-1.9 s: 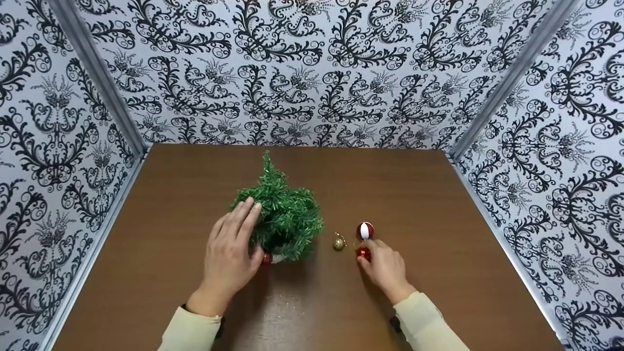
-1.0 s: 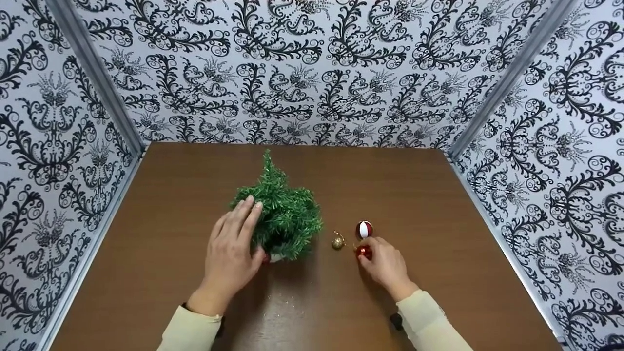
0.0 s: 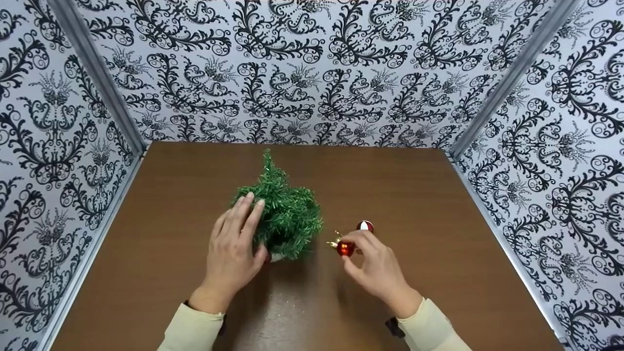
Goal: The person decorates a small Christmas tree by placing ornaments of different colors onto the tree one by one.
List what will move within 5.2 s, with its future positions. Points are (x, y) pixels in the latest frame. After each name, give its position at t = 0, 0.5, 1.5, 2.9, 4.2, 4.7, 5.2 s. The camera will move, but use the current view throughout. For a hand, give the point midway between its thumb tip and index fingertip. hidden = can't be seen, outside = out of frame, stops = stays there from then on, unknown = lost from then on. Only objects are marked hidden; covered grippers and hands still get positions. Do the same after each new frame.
shiny red ball ornament: (345, 248) (328, 251) (303, 259) (307, 249) (305, 250) (310, 249) (310, 249)
left hand: (262, 224) (291, 241) (301, 246) (298, 239) (297, 234) (305, 227) (304, 229)
right hand: (345, 252) (329, 256) (311, 254) (316, 238) (314, 239) (328, 233) (373, 233)

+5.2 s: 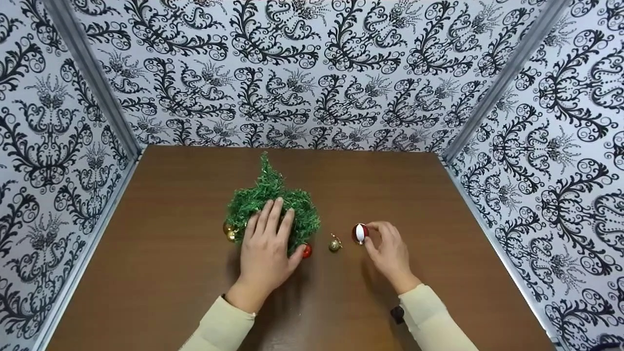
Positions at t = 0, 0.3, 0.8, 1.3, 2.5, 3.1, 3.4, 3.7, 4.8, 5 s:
shiny red ball ornament: (306, 251) (306, 251) (307, 250) (302, 254) (294, 255) (283, 256) (283, 256) (283, 256) (277, 255) (276, 256)
left hand: (300, 231) (299, 231) (300, 230) (295, 232) (287, 231) (279, 230) (279, 229) (280, 230) (278, 225) (277, 225)

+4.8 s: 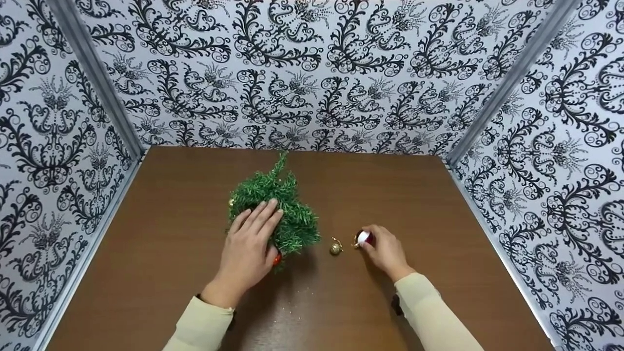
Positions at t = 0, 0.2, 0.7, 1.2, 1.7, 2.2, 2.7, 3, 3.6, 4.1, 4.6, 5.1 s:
red and white striped ball ornament: (364, 238) (364, 238) (364, 238) (365, 237) (365, 238) (365, 237) (365, 237) (364, 238) (365, 233) (346, 238) (320, 248) (310, 252)
left hand: (277, 229) (277, 229) (273, 228) (273, 228) (272, 228) (270, 227) (270, 227) (270, 227) (271, 227) (272, 227) (276, 231) (299, 255)
right hand: (364, 240) (364, 239) (364, 239) (365, 239) (364, 240) (364, 240) (364, 240) (364, 240) (365, 236) (346, 242) (321, 250) (311, 252)

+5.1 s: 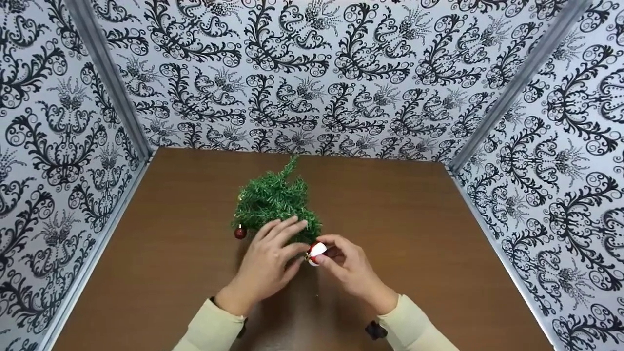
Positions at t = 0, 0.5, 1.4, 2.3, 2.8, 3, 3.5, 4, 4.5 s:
red and white striped ball ornament: (317, 253) (311, 258) (300, 266) (291, 267) stops
left hand: (306, 256) (295, 257) (290, 262) (280, 253) (282, 247) stops
right hand: (319, 253) (313, 257) (302, 261) (299, 253) (300, 248) (300, 247) (300, 248) stops

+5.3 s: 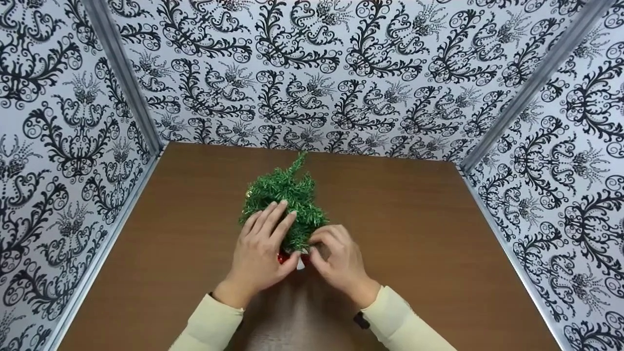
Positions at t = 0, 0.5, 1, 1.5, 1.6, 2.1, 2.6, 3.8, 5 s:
right hand: (316, 245) (363, 239) (345, 252) stops

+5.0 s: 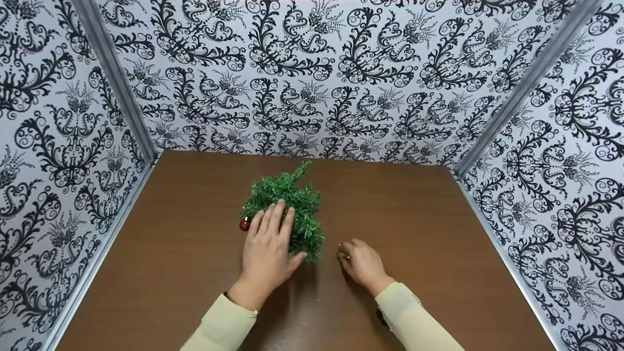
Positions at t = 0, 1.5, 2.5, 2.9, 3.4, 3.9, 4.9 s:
left hand: (301, 233) (302, 227) (295, 223) (298, 225) (294, 225) (292, 224) (285, 219)

